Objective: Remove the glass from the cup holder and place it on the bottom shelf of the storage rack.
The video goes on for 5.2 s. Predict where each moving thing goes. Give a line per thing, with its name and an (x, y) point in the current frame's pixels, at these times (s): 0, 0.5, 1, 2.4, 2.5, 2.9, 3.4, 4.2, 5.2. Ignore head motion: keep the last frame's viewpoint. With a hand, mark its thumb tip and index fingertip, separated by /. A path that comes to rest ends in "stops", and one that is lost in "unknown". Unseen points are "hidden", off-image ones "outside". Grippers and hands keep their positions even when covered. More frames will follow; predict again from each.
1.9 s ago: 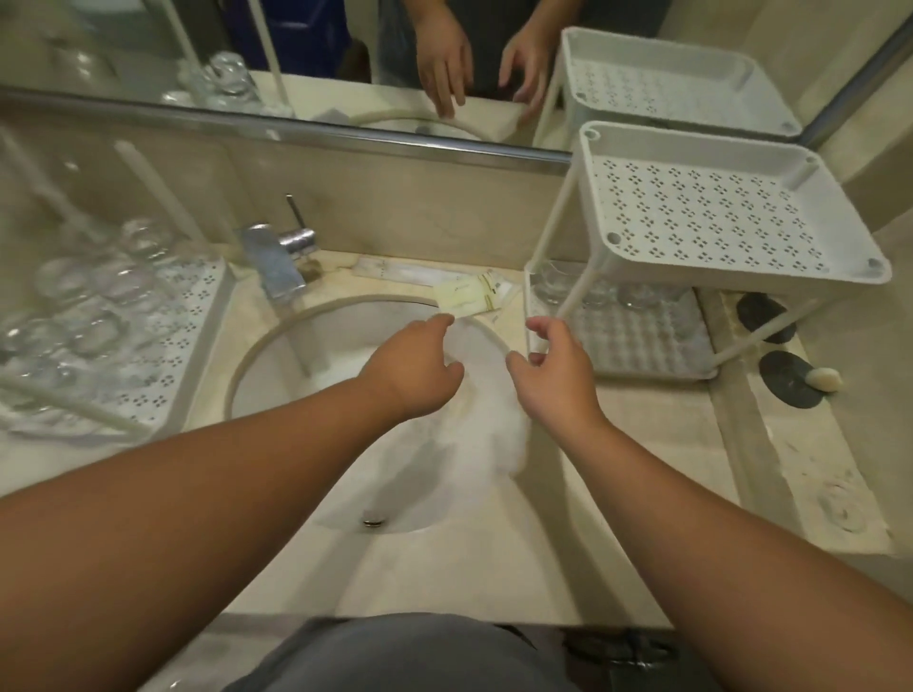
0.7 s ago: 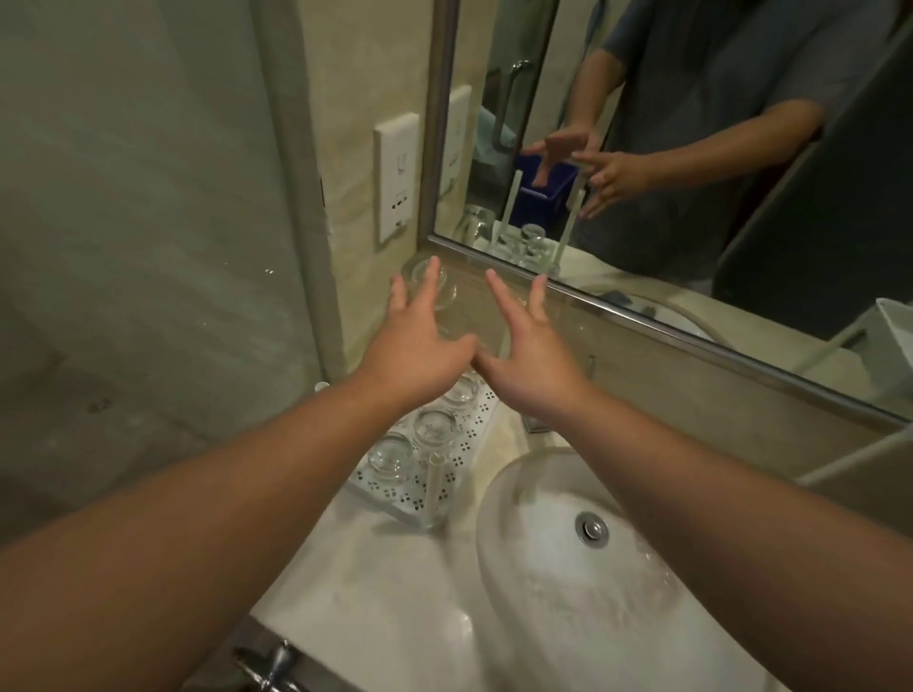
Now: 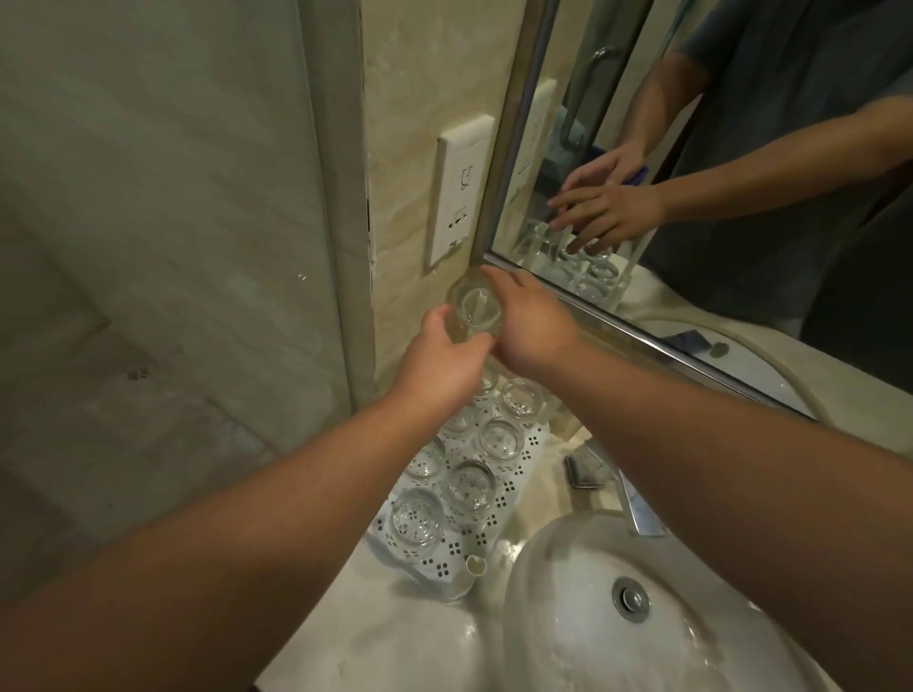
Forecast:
clear drinking glass: (475, 307) (466, 306) (472, 301) (464, 464) (470, 465) (480, 423) (507, 399) (764, 503) outside
left hand: (486, 332)/(446, 298) (468, 332)/(435, 309) (468, 337)/(438, 320) (478, 377)/(514, 487) (476, 378)/(502, 470) (510, 393)/(502, 400) (567, 437)/(492, 313) (830, 576)/(754, 416) outside
right hand: (486, 336)/(485, 262) (464, 333)/(471, 279) (474, 324)/(480, 263) (442, 525)/(443, 395) (437, 525)/(452, 400) (478, 442)/(504, 366) (482, 470)/(559, 346) (712, 564)/(826, 451) outside

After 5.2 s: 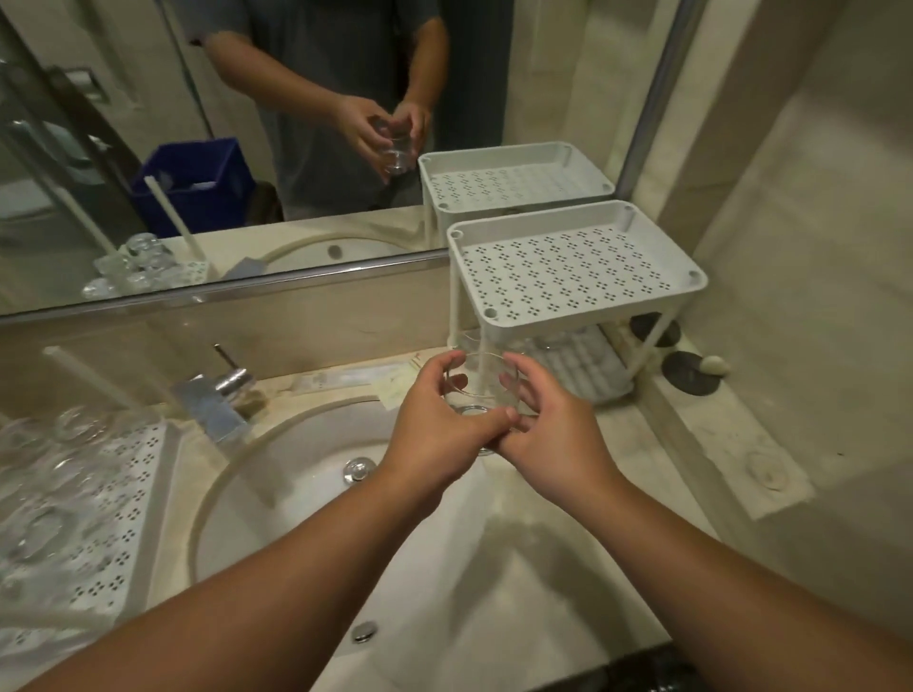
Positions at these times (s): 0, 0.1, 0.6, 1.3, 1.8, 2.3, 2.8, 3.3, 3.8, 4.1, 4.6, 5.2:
clear drinking glass: (479, 388) (502, 392) (559, 394) (575, 364) (575, 366) (580, 360) (583, 345) stops
left hand: (517, 411)/(469, 348) (540, 411)/(495, 351) (589, 405)/(554, 354) (534, 449)/(517, 397) (519, 458)/(507, 419) (513, 453)/(504, 421) (510, 453)/(502, 430) (518, 451)/(504, 434) (520, 452)/(504, 442) (509, 451)/(509, 413) (391, 453)/(381, 421) (139, 471)/(110, 415)
right hand: (483, 441)/(495, 361) (506, 439)/(519, 361) (549, 425)/(577, 362) (561, 376)/(591, 340) (562, 386)/(589, 351) (571, 375)/(600, 346) (572, 358)/(611, 327) (582, 350)/(610, 324) (567, 352)/(609, 322) (558, 373)/(581, 344) (442, 444)/(445, 418) (189, 471)/(185, 432)

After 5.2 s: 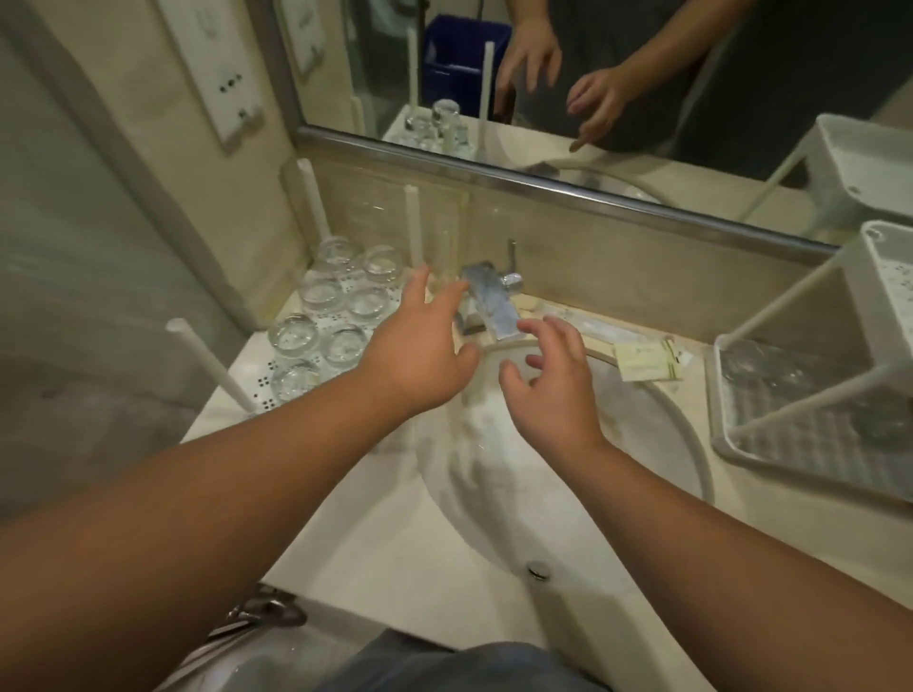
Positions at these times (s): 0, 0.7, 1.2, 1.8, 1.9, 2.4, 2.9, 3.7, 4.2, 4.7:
clear drinking glass: (295, 381) (295, 381) (300, 380) (289, 369) (284, 358) (277, 281) (329, 273) (386, 287) (431, 313) (571, 371)
left hand: (472, 342)/(462, 278) (293, 332)/(286, 305) (319, 395)/(287, 351) (306, 375)/(278, 338) (302, 367)/(273, 327) (310, 297)/(270, 241) (367, 288)/(320, 210) (402, 349)/(366, 237) (452, 376)/(412, 286) (578, 427)/(563, 336)
right hand: (505, 363)/(514, 324) (346, 341)/(334, 321) (344, 364)/(334, 350) (357, 369)/(346, 355) (359, 366)/(348, 348) (360, 334)/(350, 309) (399, 266)/(346, 295) (333, 281)/(382, 220) (378, 347)/(404, 244) (531, 397)/(574, 305)

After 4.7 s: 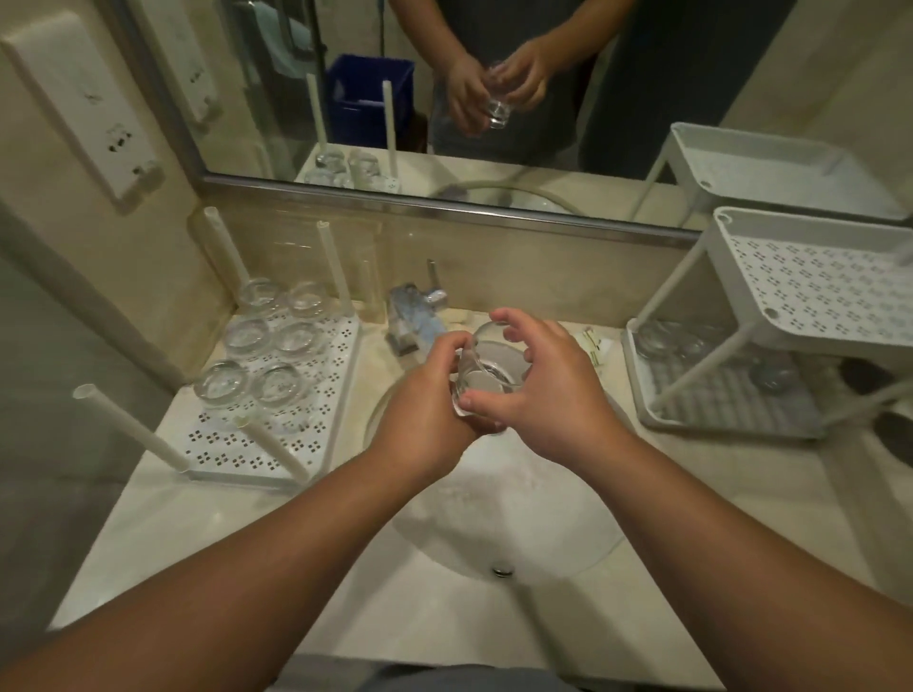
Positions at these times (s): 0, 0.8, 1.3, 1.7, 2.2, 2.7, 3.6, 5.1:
clear drinking glass: (491, 372) (736, 417) (768, 403) (737, 378) (701, 384) (706, 385) (698, 370) (658, 381)
left hand: (506, 423)/(479, 342) (670, 425)/(648, 407) (715, 434)/(692, 393) (710, 433)/(685, 392) (683, 439)/(669, 401) (688, 443)/(676, 405) (674, 455)/(661, 418) (422, 431)/(416, 392)
right hand: (456, 403)/(483, 313) (679, 436)/(712, 376) (715, 419)/(750, 367) (700, 389)/(725, 348) (668, 402)/(682, 358) (707, 386)/(714, 361) (674, 383)/(695, 353) (483, 447)/(480, 416)

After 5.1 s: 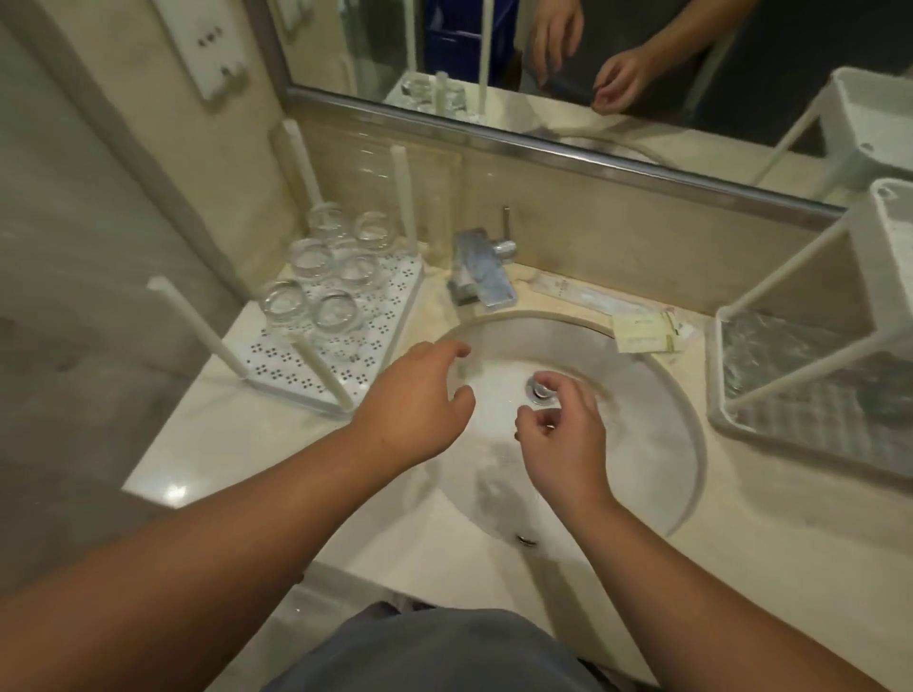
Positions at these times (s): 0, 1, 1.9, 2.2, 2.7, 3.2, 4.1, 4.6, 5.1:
clear drinking glass: (337, 315) (337, 315) (303, 265) (232, 212) (227, 218) (227, 221) (607, 305) (827, 401) (901, 441)
left hand: (465, 381)/(466, 341) (294, 388)/(292, 358) (268, 334)/(269, 322) (202, 249)/(287, 290) (153, 167)/(249, 220) (240, 201)/(211, 169) (659, 345)/(612, 237) (869, 453)/(834, 337) outside/(905, 388)
right hand: (527, 410)/(529, 378) (325, 326)/(302, 279) (288, 283)/(279, 227) (227, 237)/(215, 163) (229, 274)/(207, 185) (225, 298)/(232, 108) (568, 359)/(648, 246) (780, 440)/(875, 355) (842, 474)/outside

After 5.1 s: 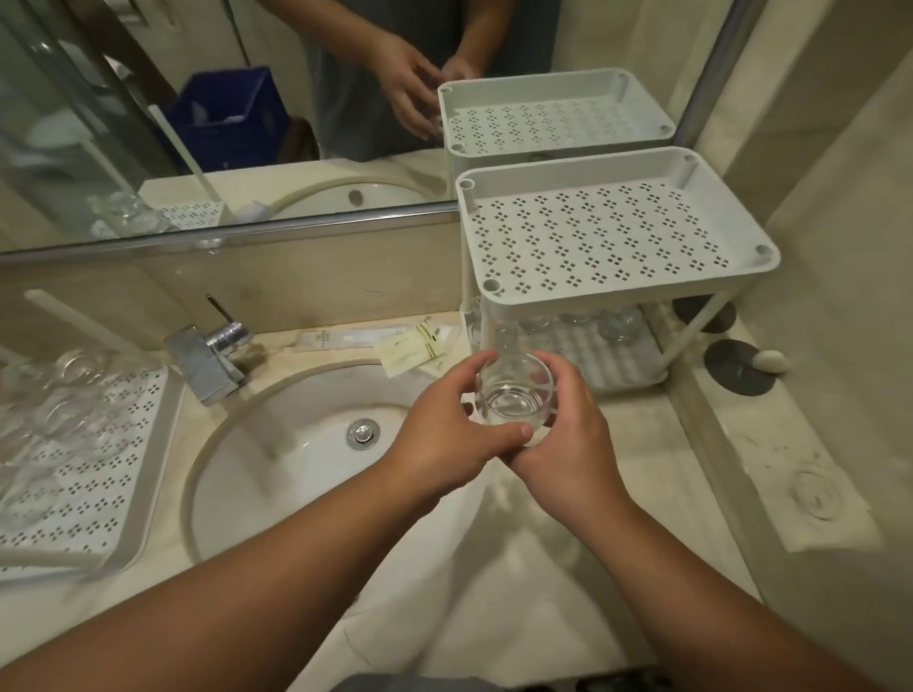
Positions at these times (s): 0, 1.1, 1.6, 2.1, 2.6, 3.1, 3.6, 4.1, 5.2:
clear drinking glass: (514, 392) (553, 351) (547, 355) (543, 352) (542, 339) (540, 336) (538, 341) (538, 341) hidden
left hand: (528, 434)/(499, 347) (515, 378)/(503, 317) (498, 376)/(502, 317) (474, 391)/(504, 320) (473, 390)/(500, 321) (474, 395)/(503, 320) (494, 407)/(497, 329) (402, 419)/(405, 383) outside
right hand: (489, 439)/(529, 355) (531, 373)/(569, 334) (528, 377)/(561, 335) (535, 375)/(562, 327) (532, 360)/(560, 316) (526, 357)/(559, 319) (537, 383)/(569, 340) (413, 418)/(401, 427) outside

